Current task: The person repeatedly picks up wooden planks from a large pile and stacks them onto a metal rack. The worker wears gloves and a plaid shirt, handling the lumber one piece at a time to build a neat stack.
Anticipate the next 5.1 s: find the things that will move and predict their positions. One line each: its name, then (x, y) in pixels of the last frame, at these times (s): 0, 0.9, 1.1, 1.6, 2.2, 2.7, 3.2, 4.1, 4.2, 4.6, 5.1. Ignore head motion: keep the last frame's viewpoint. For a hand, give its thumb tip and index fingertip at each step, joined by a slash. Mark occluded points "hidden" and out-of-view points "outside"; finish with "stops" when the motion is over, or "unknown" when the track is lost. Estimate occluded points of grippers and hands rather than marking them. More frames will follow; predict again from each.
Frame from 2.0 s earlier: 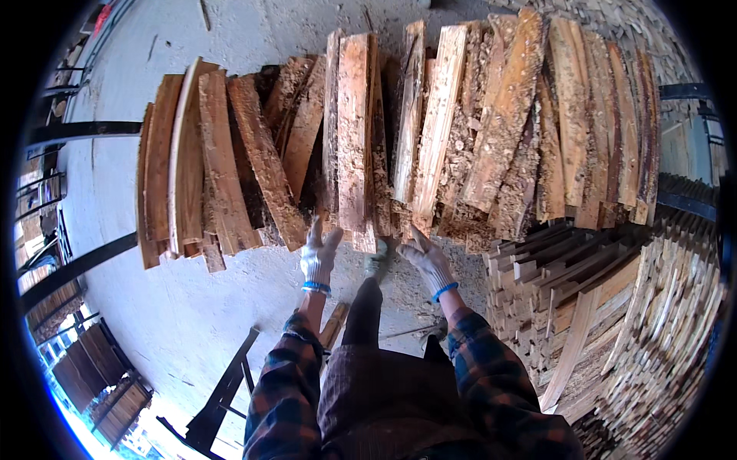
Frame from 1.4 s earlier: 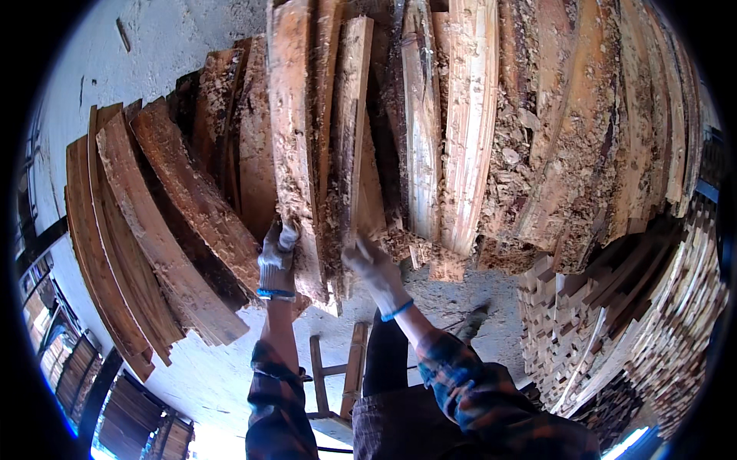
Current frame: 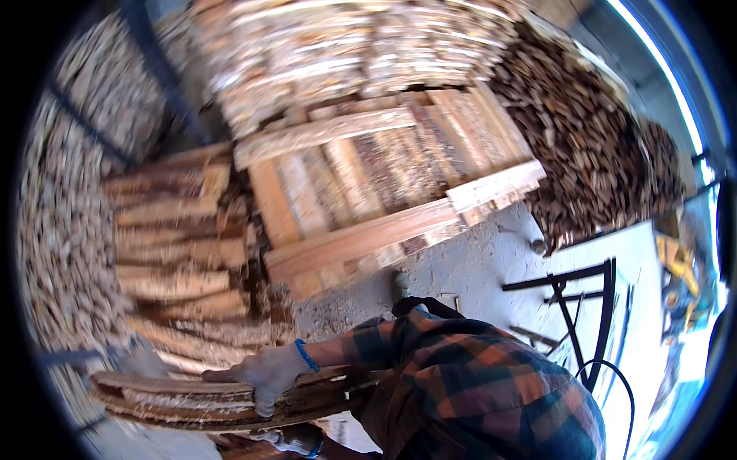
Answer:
bundle of bark-edged planks: (219, 402) (328, 92) (312, 131) (342, 178) (326, 193) (352, 176) (346, 179) (306, 192) (305, 187) (308, 185) (311, 183)
left hand: (296, 360)/(297, 350) (309, 149)/(324, 154) (302, 171)/(312, 173) (339, 195)/(292, 191) (286, 218)/(282, 222) (340, 195)/(302, 189) (361, 194)/(313, 180) (249, 221)/(241, 229) (250, 218)/(243, 226) (260, 216)/(249, 220) (262, 217)/(255, 219)
right hand: (273, 418)/(213, 373) (375, 150)/(371, 140) (358, 158)/(358, 153) (361, 179)/(369, 176) (364, 183)/(368, 167) (368, 172)/(385, 136) (385, 169)/(390, 150) (366, 159)/(366, 151) (364, 158)/(365, 150) (375, 161)/(378, 156) (372, 155)/(373, 151)

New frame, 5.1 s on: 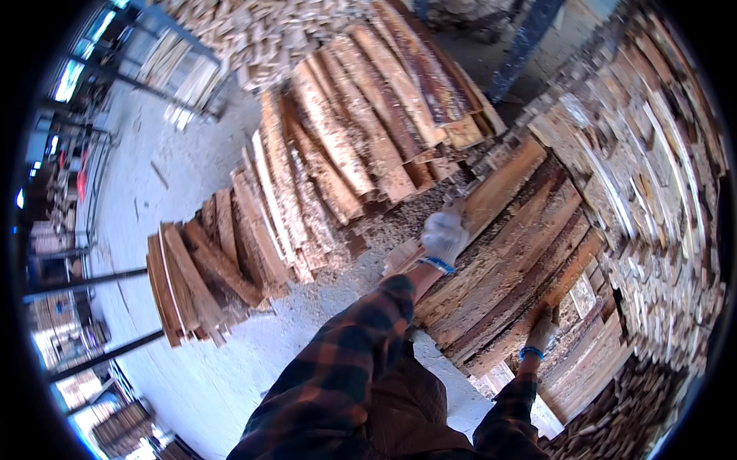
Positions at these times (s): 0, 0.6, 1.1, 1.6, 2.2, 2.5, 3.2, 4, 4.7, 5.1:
flat orange plank: (428, 69) (428, 69) (424, 60) (439, 221) (591, 357) (600, 337) (606, 333) stops
left hand: (467, 218)/(461, 208) (333, 241)/(322, 236) (345, 203)/(343, 197) (443, 259)/(438, 235) (524, 304)/(533, 274) (526, 308)/(533, 277) (415, 305)/(402, 278) (229, 331)/(229, 341) (220, 314)/(224, 320) (239, 310)/(246, 316)
right hand: (550, 305)/(553, 300) (435, 162)/(458, 125) (440, 123)/(449, 112) (450, 247)/(488, 211) (588, 360)/(598, 336) (599, 343)/(604, 322) (490, 353)/(497, 323) (345, 276)/(351, 275) (252, 282)/(262, 274) (245, 270)/(256, 271)

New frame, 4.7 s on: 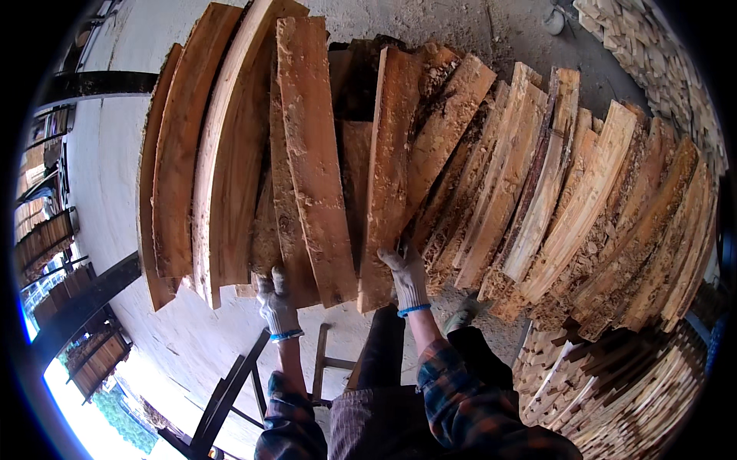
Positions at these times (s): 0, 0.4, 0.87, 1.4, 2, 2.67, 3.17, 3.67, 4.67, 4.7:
bundle of wide mixed planks: (334, 172) (353, 187) (384, 175) (444, 234) (540, 313) (616, 442) (582, 447) (564, 438) (561, 454) (559, 457)
short pale plank: hidden hidden hidden hidden hidden hidden (576, 432) (553, 401) (536, 458) outside
left hand: (276, 268)/(267, 265) (335, 288)/(330, 289) (344, 227)/(302, 211) (390, 288)/(389, 264) (452, 337)/(448, 314) (615, 435)/(617, 412) (590, 427)/(601, 409) (584, 382)/(570, 381) outside/(561, 455) outside/(567, 452)
right hand: (384, 247)/(394, 231) (411, 242)/(405, 234) (434, 205)/(426, 203) (477, 277)/(468, 261) (541, 361)/(524, 316) outside/(587, 454) (568, 446)/(576, 450) outside/(553, 457) (541, 458)/(541, 451) (539, 459)/(540, 452)

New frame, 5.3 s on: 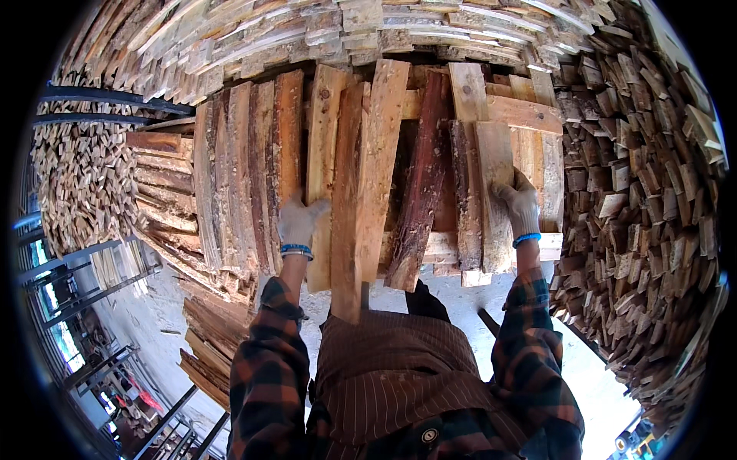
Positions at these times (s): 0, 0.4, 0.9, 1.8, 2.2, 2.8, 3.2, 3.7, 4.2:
bundle of wide mixed planks: (397, 178) (399, 180) (402, 184) (413, 188) (403, 186) (395, 180) (423, 179) (418, 172) (386, 177)
short pale plank: (496, 195) (489, 193) (519, 192) (459, 187) stops
left hand: (329, 198)/(309, 193) (340, 213)/(325, 206) (324, 200)/(321, 192) (337, 198)/(332, 180) (315, 201)/(311, 190) (316, 199)/(310, 179) (331, 199)/(315, 176) (300, 182)/(275, 165) (313, 184)/(278, 165)
right hand: (493, 184)/(504, 167) (463, 206)/(505, 159) (498, 202)/(542, 173) (485, 193)/(495, 169) (390, 215)/(422, 180) (341, 212)/(388, 181) (477, 215)/(504, 179) (554, 168)/(555, 165) (499, 164)/(496, 159)

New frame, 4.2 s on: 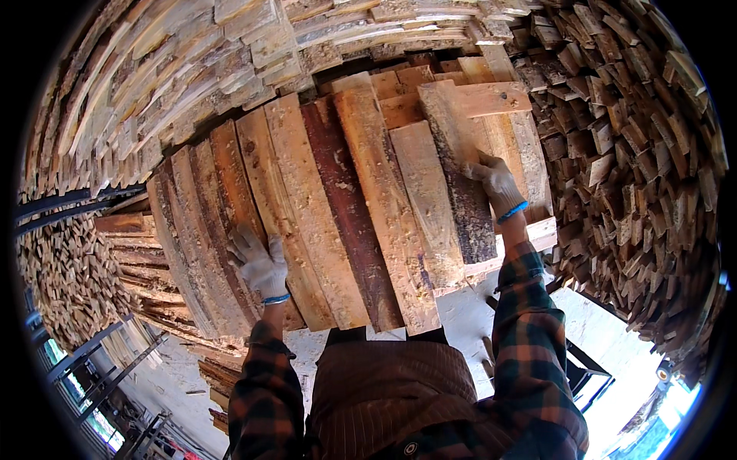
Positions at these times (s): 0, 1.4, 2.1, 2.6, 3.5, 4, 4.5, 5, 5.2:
bundle of wide mixed planks: (351, 207) (373, 209) (354, 220) (357, 207) (355, 208) (373, 198) (335, 194) stops
short pale plank: (428, 201) (428, 201) (428, 201) (428, 201) (428, 201) (428, 201) (425, 195) (349, 370) (347, 336)
left hand: (278, 235)/(239, 225) (383, 204)/(342, 181) (328, 202)/(324, 197) (299, 206)/(297, 198) (309, 206)/(310, 201) (369, 216)/(334, 189) (368, 216)/(336, 191) (332, 345)/(344, 333) (324, 312)/(332, 304)
right hand: (470, 162)/(465, 155) (494, 169)/(497, 153) (471, 172)/(471, 158) (465, 179)/(470, 168) (385, 239)/(406, 199) (537, 164)/(537, 153) (419, 220)/(427, 174) (365, 361)/(350, 339) (367, 334)/(354, 308)

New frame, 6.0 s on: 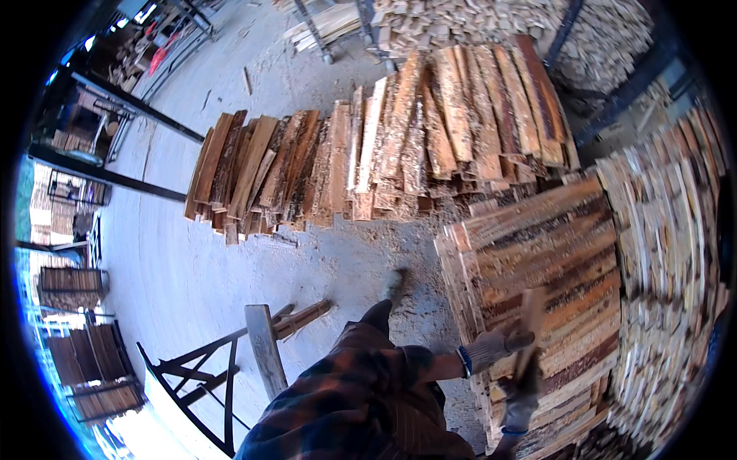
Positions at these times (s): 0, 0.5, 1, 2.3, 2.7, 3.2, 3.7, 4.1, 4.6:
short pale plank: (529, 339) (550, 331) stops
bundle of dark bark-covered planks: (294, 163) (294, 163) (294, 163) (303, 151) (306, 149) (324, 196) (323, 215) (328, 216) (527, 151)
left hand: (519, 335)/(515, 323) (278, 247)/(273, 253) (260, 208)/(258, 221) (289, 179)/(282, 182) (299, 172)/(288, 177) (318, 250)/(320, 248) (302, 244)/(309, 245) (323, 228)/(327, 227) (501, 208)/(504, 181)
right hand: (497, 377)/(535, 350) (455, 289)/(461, 275) (314, 224)/(308, 231) (319, 173)/(328, 179) (318, 164)/(330, 171) (345, 238)/(354, 232) (339, 234)/(352, 246) (332, 240)/(345, 241) (495, 284)/(550, 250)

